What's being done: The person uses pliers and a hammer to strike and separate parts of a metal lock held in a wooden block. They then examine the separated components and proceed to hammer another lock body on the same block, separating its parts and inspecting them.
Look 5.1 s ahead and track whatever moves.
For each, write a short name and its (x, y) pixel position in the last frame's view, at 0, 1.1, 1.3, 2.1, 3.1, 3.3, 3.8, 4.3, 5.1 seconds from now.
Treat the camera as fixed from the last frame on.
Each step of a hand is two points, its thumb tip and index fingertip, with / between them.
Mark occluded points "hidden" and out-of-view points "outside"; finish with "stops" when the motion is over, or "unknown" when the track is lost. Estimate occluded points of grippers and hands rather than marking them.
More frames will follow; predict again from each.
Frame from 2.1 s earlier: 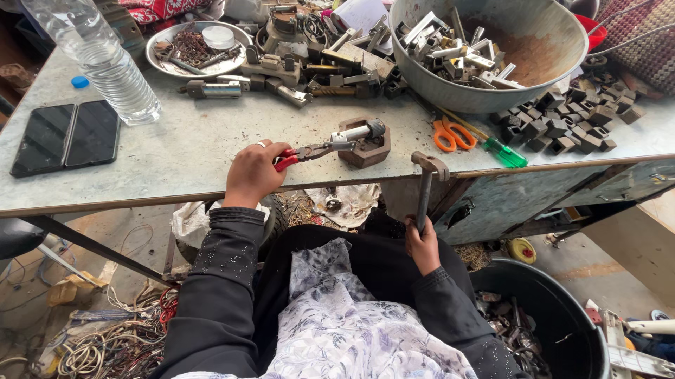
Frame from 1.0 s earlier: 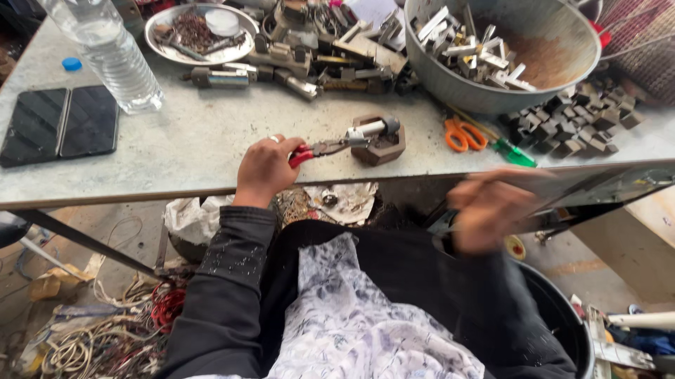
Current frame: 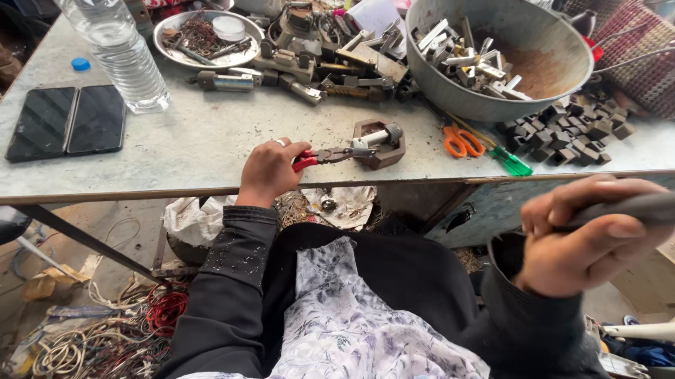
claw hammer: (633, 211) (639, 244) (419, 159) (393, 151) (628, 210) (426, 147) (463, 187) (435, 192) (438, 195)
right hand: (567, 214)/(549, 194) (580, 237)/(563, 218) (424, 203)/(432, 199) (411, 204)/(408, 173) (577, 211)/(558, 202) (436, 207)/(435, 198) (443, 233)/(444, 223) (423, 233)/(419, 226) (420, 230)/(415, 226)

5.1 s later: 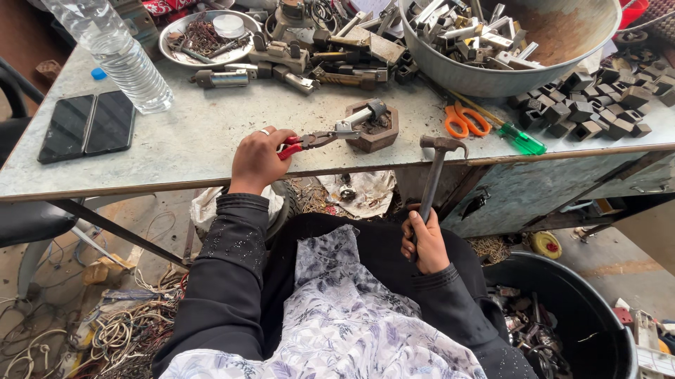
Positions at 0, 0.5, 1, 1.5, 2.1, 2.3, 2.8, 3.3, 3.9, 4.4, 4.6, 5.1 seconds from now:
claw hammer: (433, 176) (434, 175) (435, 176) (434, 176) (435, 176) (434, 176) (459, 174) (388, 163) (366, 171) (391, 166) (437, 115) (409, 125)
right hand: (414, 213)/(411, 209) (412, 213)/(410, 209) (413, 213)/(410, 208) (412, 213)/(410, 209) (412, 214)/(408, 209) (412, 214)/(408, 209) (452, 207)/(429, 208) (394, 201)/(379, 210) (376, 213)/(364, 221) (394, 211)/(391, 196) (435, 185)/(452, 149) (420, 177)/(426, 145)

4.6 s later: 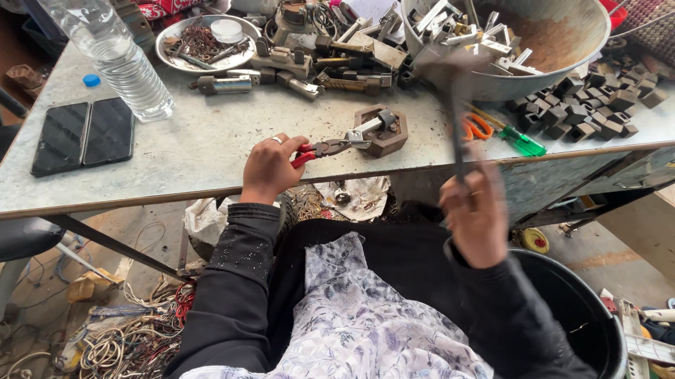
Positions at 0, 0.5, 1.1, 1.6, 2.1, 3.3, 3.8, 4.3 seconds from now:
claw hammer: (457, 121) (421, 130) (412, 139) (444, 169) (438, 171) (428, 163) stops
right hand: (456, 189)/(472, 154) (433, 181)/(438, 149) (424, 192)/(433, 159) (438, 215)/(452, 187) (428, 216)/(447, 189) (426, 207)/(434, 181) (430, 205)/(435, 179) (434, 206)/(439, 179)

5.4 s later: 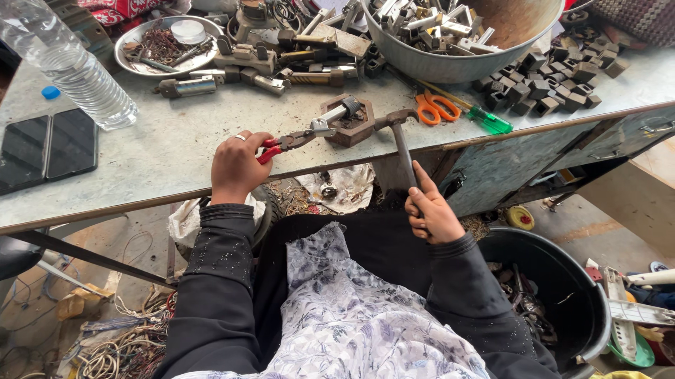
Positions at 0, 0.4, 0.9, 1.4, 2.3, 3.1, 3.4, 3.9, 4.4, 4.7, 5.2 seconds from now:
claw hammer: (403, 151) (403, 150) (403, 149) (403, 150) (401, 154) (397, 105) (396, 118) (368, 129) (389, 134) (325, 185) (344, 158)
right hand: (412, 191)/(413, 164) (411, 189)/(413, 163) (408, 190)/(412, 164) (410, 190)/(412, 164) (409, 194)/(412, 168) (397, 164)/(407, 123) (415, 182)/(422, 151) (385, 179)/(388, 152) (396, 180)/(405, 149) (369, 211)/(355, 196) (382, 193)/(369, 166)

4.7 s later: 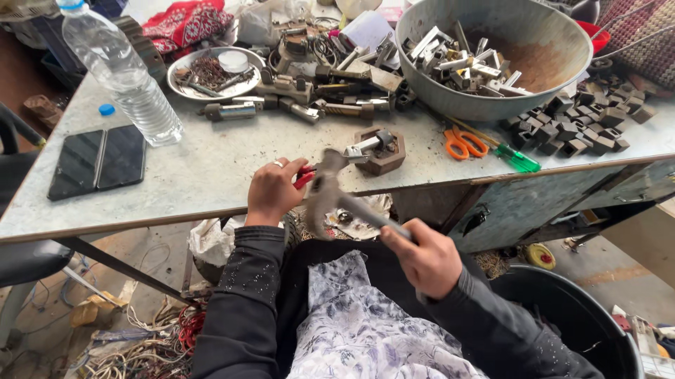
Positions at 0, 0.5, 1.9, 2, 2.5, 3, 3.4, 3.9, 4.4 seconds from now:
red-handled pliers: (307, 175) (314, 173) (317, 164) (315, 166) (327, 159) (319, 168) (317, 172) (319, 171) (311, 155)
claw hammer: (356, 207) (374, 182) (395, 146) (375, 161) (342, 198) (381, 176) (386, 177) (413, 155) (431, 157)
silver metal lock body with dark collar: (368, 144) (371, 143) (366, 141) (375, 132) (373, 136) (378, 136) (379, 138) (372, 143) (372, 141)
left hand: (310, 177)/(303, 161) (306, 176)/(305, 162) (306, 171)/(305, 157) (304, 171)/(303, 156) (307, 173)/(303, 158) (310, 175)/(307, 157) (309, 176)/(306, 160) (310, 177)/(306, 161) (301, 161)/(302, 147)
right hand: (398, 234)/(385, 219) (410, 217)/(400, 190) (416, 198)/(406, 167) (407, 211)/(396, 183) (401, 228)/(383, 214) (415, 210)/(403, 200) (414, 206)/(410, 198) (428, 198)/(427, 171) (438, 201)/(445, 173)

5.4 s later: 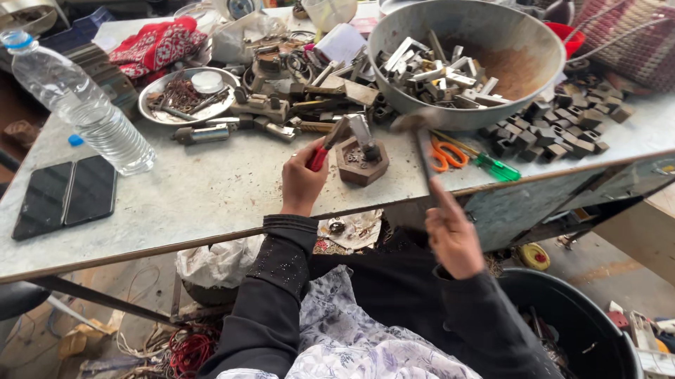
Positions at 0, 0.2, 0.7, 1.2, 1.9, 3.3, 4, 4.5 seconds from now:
red-handled pliers: (326, 145) (330, 149) (333, 151) (320, 145) (318, 144) (307, 194) stops
claw hammer: (426, 158) (490, 132) (481, 105) (412, 157) (439, 171) stops
silver metal lock body with dark collar: (362, 134) (365, 136) (350, 117) (350, 117) (360, 111) (354, 333) (359, 357) (367, 332)
left hand: (325, 156)/(323, 137) (328, 157)/(326, 136) (331, 160)/(327, 146) (324, 164)/(306, 143) (330, 151)/(313, 130) (371, 339)/(387, 306) outside/(387, 296) (375, 341)/(386, 297)
right hand: (437, 221)/(439, 181) (454, 209)/(472, 171) (468, 189)/(481, 150) (428, 189)/(423, 168) (346, 132)/(356, 114) (379, 359)/(377, 311) (405, 364)/(371, 319) (410, 369)/(380, 310)

